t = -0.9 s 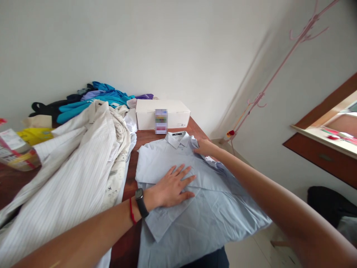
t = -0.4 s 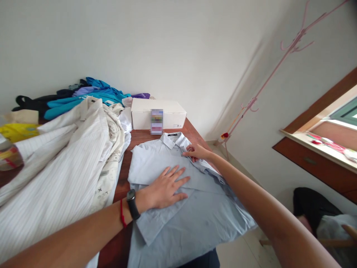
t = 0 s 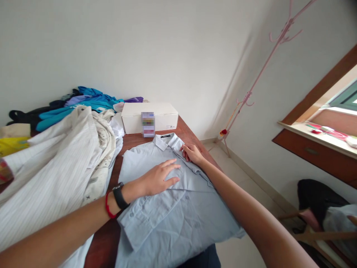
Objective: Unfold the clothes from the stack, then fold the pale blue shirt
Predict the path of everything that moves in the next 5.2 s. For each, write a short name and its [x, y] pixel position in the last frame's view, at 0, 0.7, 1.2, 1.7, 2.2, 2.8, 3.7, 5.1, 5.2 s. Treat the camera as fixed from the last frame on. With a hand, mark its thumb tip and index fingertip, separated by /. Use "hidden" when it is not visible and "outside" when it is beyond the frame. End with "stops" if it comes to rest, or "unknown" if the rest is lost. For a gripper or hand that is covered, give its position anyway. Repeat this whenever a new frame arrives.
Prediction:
pale blue shirt: [170, 199] [171, 196] [170, 199] [168, 212] [166, 205] [168, 207] [164, 203] [163, 216] [164, 215]
left hand: [179, 179]/[181, 167] [179, 157]/[183, 158] [178, 156]/[182, 156] [171, 149]/[177, 147] [166, 148]/[172, 150] [200, 182]/[200, 164] [192, 173]/[186, 154] [174, 184]/[168, 192] [175, 187]/[168, 195]
right hand: [181, 145]/[182, 152] [193, 155]/[197, 158] [245, 214]/[253, 218] outside/[225, 265] outside [217, 267]/outside [200, 252]/outside [191, 213]/[189, 209] [186, 196]/[182, 191]

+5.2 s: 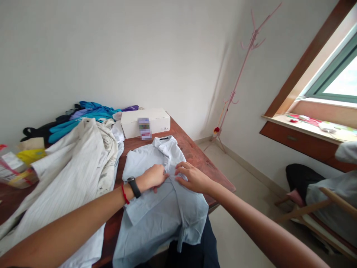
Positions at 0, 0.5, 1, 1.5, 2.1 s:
pale blue shirt: [162, 195] [160, 186] [158, 184] [160, 184] [160, 182]
left hand: [169, 175]/[164, 181] [186, 238]/[201, 211] [191, 225]/[197, 226] [189, 227]/[198, 225] [190, 232]/[199, 219]
right hand: [177, 179]/[175, 176] [162, 161]/[161, 152] [160, 157]/[160, 148] [176, 141]/[174, 141] [174, 141]/[173, 142]

